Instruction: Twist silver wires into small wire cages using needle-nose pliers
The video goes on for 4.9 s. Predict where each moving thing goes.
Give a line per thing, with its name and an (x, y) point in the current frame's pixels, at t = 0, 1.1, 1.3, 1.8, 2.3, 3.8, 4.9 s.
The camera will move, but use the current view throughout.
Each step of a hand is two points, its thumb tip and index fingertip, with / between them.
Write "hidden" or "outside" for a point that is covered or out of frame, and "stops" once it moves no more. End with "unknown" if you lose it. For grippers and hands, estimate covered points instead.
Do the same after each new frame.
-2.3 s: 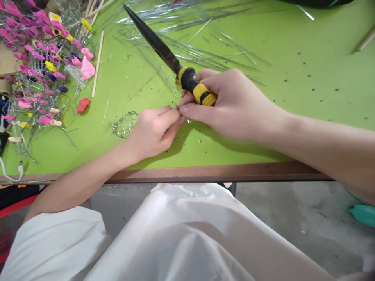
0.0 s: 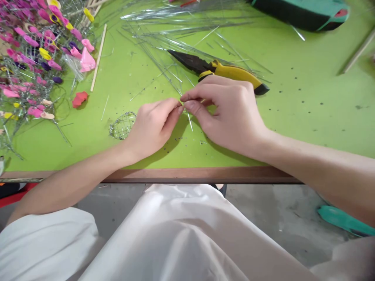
small silver wire piece: (182, 104) (186, 103) (186, 104) (184, 103) (182, 102) (179, 102) (181, 115)
left hand: (182, 107)/(175, 122) (190, 103)/(171, 125) (191, 106)/(178, 125) (188, 107)/(176, 126) (183, 100)/(174, 120) (176, 99)/(167, 118) (186, 115)/(166, 134)
right hand: (188, 101)/(179, 111) (194, 100)/(189, 108) (192, 103)/(185, 111) (186, 108)/(179, 110) (184, 104)/(178, 107) (183, 103)/(180, 105) (174, 119)/(201, 131)

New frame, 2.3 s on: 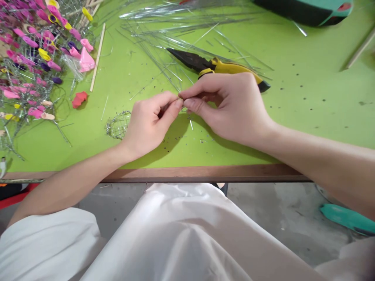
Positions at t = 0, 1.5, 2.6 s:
small silver wire piece: (182, 101) (179, 101) (181, 114)
left hand: (182, 99)/(174, 119) (175, 98)/(166, 117) (185, 114)/(166, 133)
right hand: (183, 102)/(178, 106) (182, 101)/(180, 104) (174, 118)/(201, 130)

